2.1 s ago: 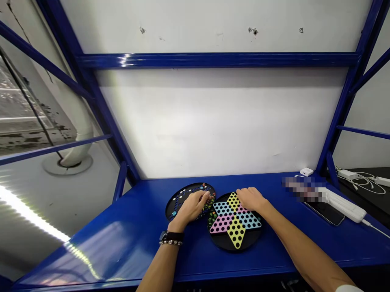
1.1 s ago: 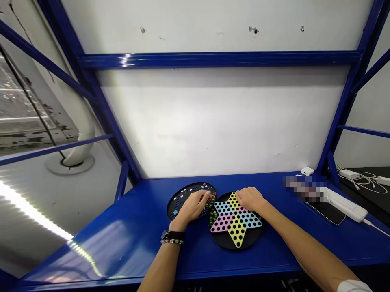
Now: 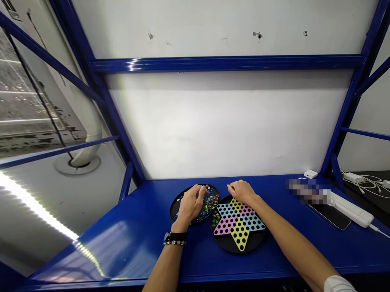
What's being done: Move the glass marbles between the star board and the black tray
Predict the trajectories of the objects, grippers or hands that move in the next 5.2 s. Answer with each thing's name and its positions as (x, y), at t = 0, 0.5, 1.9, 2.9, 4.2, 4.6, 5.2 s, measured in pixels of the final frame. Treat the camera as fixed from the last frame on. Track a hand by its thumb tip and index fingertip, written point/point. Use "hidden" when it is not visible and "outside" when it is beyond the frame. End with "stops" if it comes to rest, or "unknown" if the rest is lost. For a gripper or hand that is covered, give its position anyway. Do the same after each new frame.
multicolored star board with round black base: (239, 223) (239, 223) (247, 210) (253, 206) (249, 207) stops
handful of green and mixed glass marbles: (216, 220) (216, 220) hidden hidden hidden hidden (236, 200)
left hand: (205, 187)/(207, 194) (200, 186)/(204, 195) (229, 211)/(233, 211) (242, 211)/(240, 212) (245, 224)/(235, 221) (243, 219)/(235, 219) (228, 190)/(226, 203)
right hand: (228, 185)/(232, 195) (203, 196)/(207, 193) (240, 218)/(233, 196) (248, 214)/(237, 195) (241, 206)/(239, 193) (240, 204)/(239, 195) (235, 181)/(229, 196)

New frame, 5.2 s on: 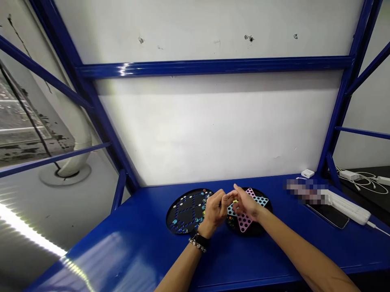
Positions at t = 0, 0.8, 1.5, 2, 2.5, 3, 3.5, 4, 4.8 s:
handful of green and mixed glass marbles: (234, 204) (248, 193) (245, 196) (243, 198) (242, 201) (245, 196) (246, 196) (245, 197) (243, 202)
left hand: (226, 194)/(224, 207) (233, 223)/(233, 222) (227, 219)/(229, 219) (228, 210)/(229, 211) (239, 200)/(242, 199) (240, 225)/(236, 225) (240, 227)/(236, 226) (238, 226)/(237, 228) (238, 198)/(240, 197)
right hand: (232, 185)/(227, 200) (245, 180)/(246, 188) (239, 184)/(242, 192) (236, 187)/(238, 197) (236, 187)/(239, 197) (241, 184)/(242, 191) (241, 184)/(242, 192) (239, 184)/(240, 193) (237, 186)/(237, 198)

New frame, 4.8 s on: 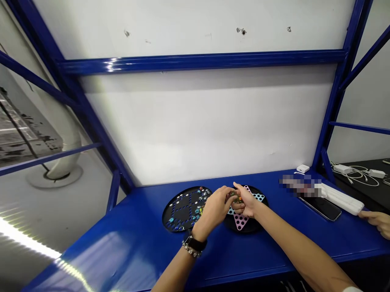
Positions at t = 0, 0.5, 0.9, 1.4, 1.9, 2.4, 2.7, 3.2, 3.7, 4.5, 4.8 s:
multicolored star board with round black base: (245, 208) (245, 208) (245, 208) (245, 208) (242, 208) (238, 209) stops
left hand: (233, 195)/(235, 194) (207, 185)/(209, 184) (176, 187)/(182, 188) (185, 188)/(188, 189) (232, 218)/(234, 200) (220, 218)/(228, 201) (218, 210)/(224, 202) (202, 205)/(206, 202) (206, 204)/(212, 201) (205, 205)/(208, 204) (210, 199)/(212, 200)
right hand: (233, 183)/(232, 196) (222, 189)/(228, 197) (185, 206)/(188, 206) (207, 190)/(209, 191) (246, 198)/(248, 186) (242, 200)/(244, 188) stops

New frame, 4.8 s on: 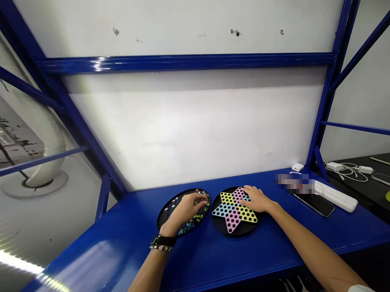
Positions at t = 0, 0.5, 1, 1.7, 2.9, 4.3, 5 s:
handful of red glass marbles: (200, 203) (220, 225) stops
left hand: (208, 201)/(209, 201) (213, 211)/(219, 209) (202, 203)/(209, 202) (208, 195)/(208, 196) (202, 192)/(203, 193) (185, 209)/(188, 206) (166, 219)/(171, 219)

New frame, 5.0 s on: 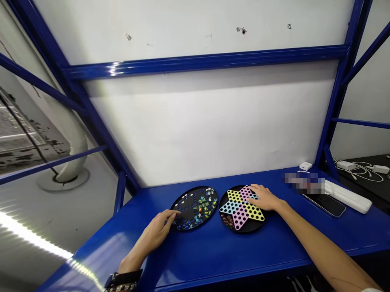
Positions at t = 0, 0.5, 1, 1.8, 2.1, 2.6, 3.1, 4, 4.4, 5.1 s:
handful of blue glass marbles: hidden hidden hidden (192, 206) (251, 214) (254, 217) (251, 225) stops
left hand: (176, 213)/(181, 214) (191, 221)/(192, 222) (195, 218)/(191, 227) (196, 201)/(193, 218) (253, 212)/(248, 219) (259, 210)/(257, 218) (226, 188)/(230, 193) (197, 223)/(203, 218) (204, 222)/(206, 224) (249, 229)/(252, 232)

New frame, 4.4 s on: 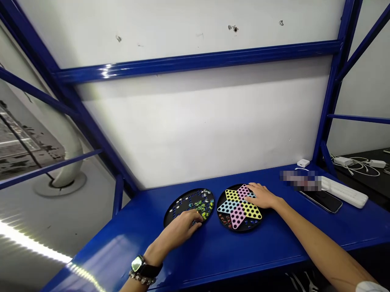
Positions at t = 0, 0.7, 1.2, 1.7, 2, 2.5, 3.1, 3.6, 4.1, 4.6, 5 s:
left hand: (202, 222)/(205, 224) (247, 228)/(250, 230) (189, 235)/(191, 227) (184, 223)/(185, 222) (175, 228)/(176, 227) (171, 228)/(172, 226) (170, 221)/(170, 223) (170, 221)/(172, 221) (178, 221)/(178, 223) (208, 201)/(210, 197) (218, 194)/(221, 192)

